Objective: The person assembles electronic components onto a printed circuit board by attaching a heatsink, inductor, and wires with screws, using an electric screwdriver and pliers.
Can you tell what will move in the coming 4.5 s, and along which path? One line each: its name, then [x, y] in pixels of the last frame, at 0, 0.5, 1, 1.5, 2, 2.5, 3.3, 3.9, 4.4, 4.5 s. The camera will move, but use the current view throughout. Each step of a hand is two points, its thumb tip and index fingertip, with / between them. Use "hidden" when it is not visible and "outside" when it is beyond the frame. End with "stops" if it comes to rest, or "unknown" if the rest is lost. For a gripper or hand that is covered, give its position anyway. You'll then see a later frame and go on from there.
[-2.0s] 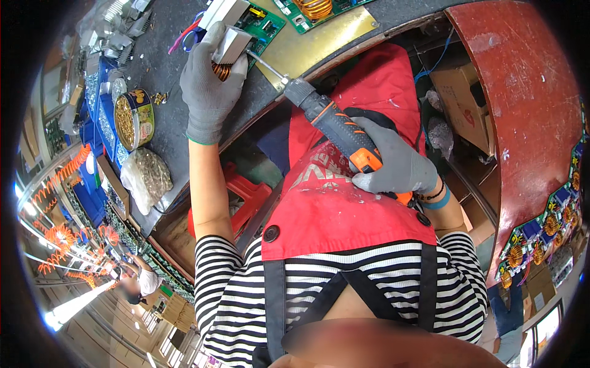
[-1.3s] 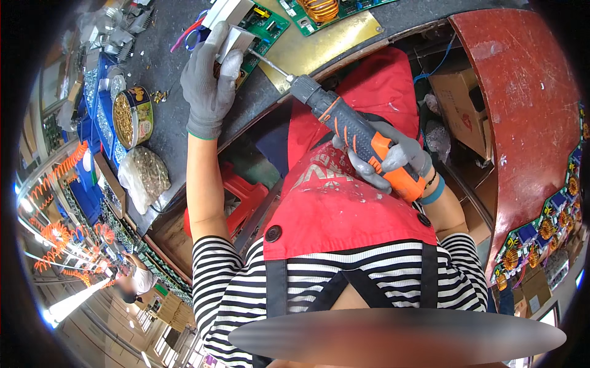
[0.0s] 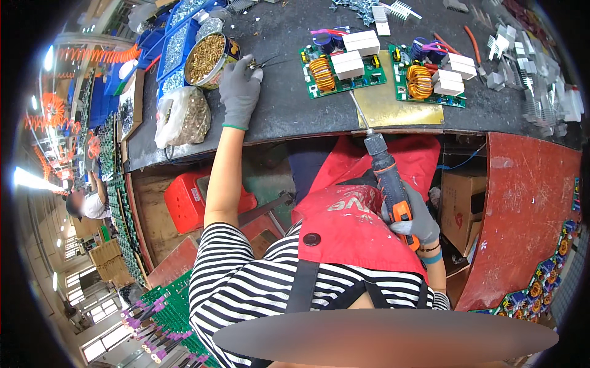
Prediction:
grey and orange electric screwdriver: [388, 178] [386, 180] [382, 180] [379, 184] [378, 197] [386, 199] [392, 202] [455, 190] [470, 206] [467, 201]
finned aluminium heatsink: hidden hidden hidden hidden hidden hidden hidden hidden [490, 58] [476, 34]
small brass screw: hidden hidden [246, 101] [246, 106] [303, 121] [315, 122] [324, 123] [484, 85] [516, 118] [508, 111]
left hand: [258, 70]/[253, 62] [252, 79]/[247, 74] [250, 100]/[242, 95] [248, 109]/[246, 111] [297, 116]/[302, 109] [309, 123]/[317, 114] [317, 128]/[325, 116] [475, 72]/[472, 52] [487, 68]/[482, 51] [477, 46]/[475, 35]
right hand: [393, 230]/[385, 182] [390, 231]/[383, 183] [389, 230]/[379, 188] [387, 233]/[375, 188] [398, 245]/[375, 197] [405, 247]/[381, 201] [411, 250]/[387, 207] [431, 231]/[445, 186] [447, 235]/[462, 194] [445, 232]/[459, 191]

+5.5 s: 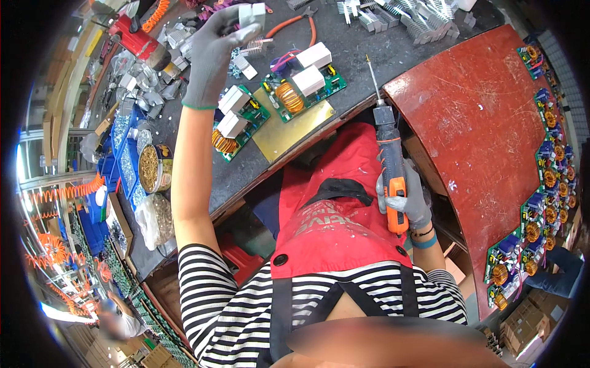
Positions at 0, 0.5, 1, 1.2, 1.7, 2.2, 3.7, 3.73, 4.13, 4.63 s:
grey and orange electric screwdriver: [392, 158] [382, 162] [362, 169] [355, 172] [350, 175] [347, 177] [320, 180] [320, 180] [319, 182] [314, 180]
finned aluminium heatsink: [249, 17] [224, 92] [236, 116] [245, 111] stops
small brass screw: [367, 57] [347, 61] [316, 74] [306, 82] [297, 86] [292, 93] [260, 117] stops
left hand: [249, 22]/[249, 9] [222, 105]/[215, 84] [241, 128]/[224, 101] [253, 119]/[240, 103] [258, 115]/[246, 103] [257, 115]/[246, 103] [252, 118]/[245, 100] stops
right hand: [386, 201]/[383, 158] [380, 203]/[373, 161] [364, 212]/[358, 173] [358, 217]/[351, 178] [356, 219]/[345, 178] [351, 221]/[342, 180] [329, 219]/[319, 189] [330, 219]/[319, 189] [332, 218]/[318, 193] [328, 219]/[316, 195]

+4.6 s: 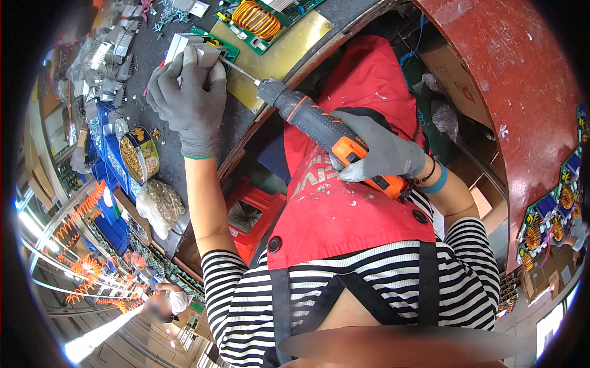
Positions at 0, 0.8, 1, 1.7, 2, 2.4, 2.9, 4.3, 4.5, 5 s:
grey and orange electric screwdriver: [319, 125] [320, 127] [317, 127] [317, 126] [320, 122] [322, 118] [361, 123] [370, 140] [375, 135] [382, 131]
small brass screw: hidden hidden hidden hidden hidden hidden hidden [223, 89] [230, 79] [249, 48]
left hand: [214, 62]/[194, 45] [213, 63]/[197, 47] [212, 63]/[198, 47] [216, 68]/[197, 45] [216, 69]/[197, 45] [218, 66]/[200, 41] [162, 127]/[142, 127] [208, 89]/[226, 76] [214, 78]/[233, 65] [228, 46]/[249, 36]
right hand: [345, 178]/[324, 143] [344, 181]/[325, 145] [341, 179]/[323, 145] [341, 178]/[319, 144] [352, 170]/[321, 140] [351, 169]/[321, 137] [384, 178]/[352, 127] [402, 191]/[366, 132] [405, 184]/[377, 123] [397, 177]/[385, 115]

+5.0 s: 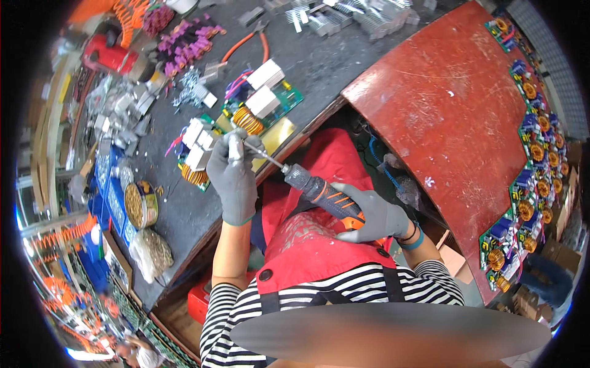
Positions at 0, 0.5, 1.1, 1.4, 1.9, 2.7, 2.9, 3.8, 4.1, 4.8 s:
grey and orange electric screwdriver: [330, 200] [363, 170] [371, 163] [363, 165] [360, 169] [357, 170] [356, 172] [340, 173] stops
finned aluminium heatsink: [297, 17] [297, 17] [287, 51] [280, 91] stops
small brass screw: [243, 142] [317, 72] [341, 62] [329, 68] [326, 72] [322, 76] [315, 81] [291, 98] stops
left hand: [232, 139]/[244, 133] [295, 53]/[289, 32] [293, 60]/[292, 36] [285, 98]/[284, 79] [284, 94]/[280, 77] [285, 99]/[280, 77] [285, 95]/[280, 74] [283, 97]/[280, 77] [280, 97]/[280, 77] [278, 98]/[281, 80]
right hand: [343, 232]/[332, 188] [369, 193]/[354, 169] [376, 182]/[366, 162] [368, 185]/[357, 164] [365, 191]/[355, 167] [360, 192]/[352, 169] [358, 194]/[349, 171] [351, 215]/[338, 181] stops

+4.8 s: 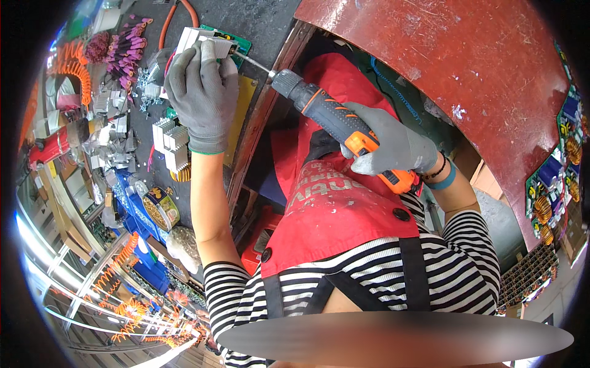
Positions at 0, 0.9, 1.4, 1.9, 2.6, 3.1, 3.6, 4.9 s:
grey and orange electric screwdriver: [330, 113] [331, 113] [331, 113] [331, 111] [330, 115] [326, 116] [333, 113] [284, 12]
finned aluminium heatsink: [219, 48] [220, 49] [220, 49] [221, 48] [221, 50] [222, 50] [221, 48] [188, 82]
left hand: [221, 59]/[209, 41] [223, 58]/[211, 43] [223, 58]/[210, 44] [224, 58]/[208, 42] [221, 55]/[208, 42] [227, 64]/[209, 42] [225, 63]/[211, 41] [160, 239]/[159, 239]
right hand: [358, 170]/[332, 125] [359, 169]/[341, 134] [359, 170]/[340, 131] [362, 171]/[340, 132] [361, 172]/[337, 131] [358, 172]/[337, 133] [362, 170]/[339, 137] [271, 3]/outside

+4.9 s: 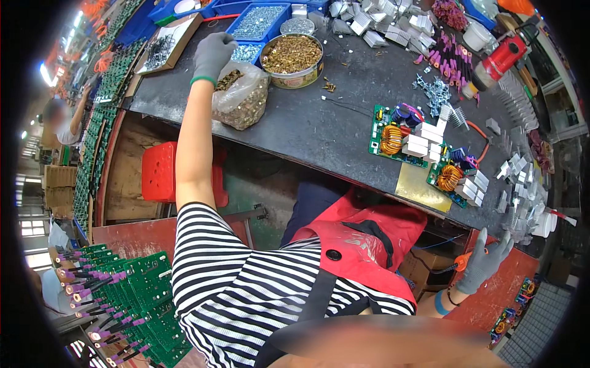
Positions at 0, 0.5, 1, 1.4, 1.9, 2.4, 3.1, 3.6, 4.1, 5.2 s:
left hand: [236, 45]/[232, 42] [238, 55]/[238, 50] [238, 38]/[238, 44] [240, 48]/[237, 45] [249, 50]/[247, 49] [328, 79]/[330, 72] [357, 135]/[360, 127] [357, 133]/[359, 127] [358, 133]/[358, 127] [418, 174]/[418, 170]
right hand: [488, 232]/[510, 231] [468, 214]/[496, 190] [446, 202]/[468, 169] [436, 199]/[454, 164] [430, 196]/[441, 161] [404, 162]/[415, 126] [381, 150]/[383, 119] [381, 142]/[382, 123] [380, 141]/[379, 124] [437, 191]/[445, 168]

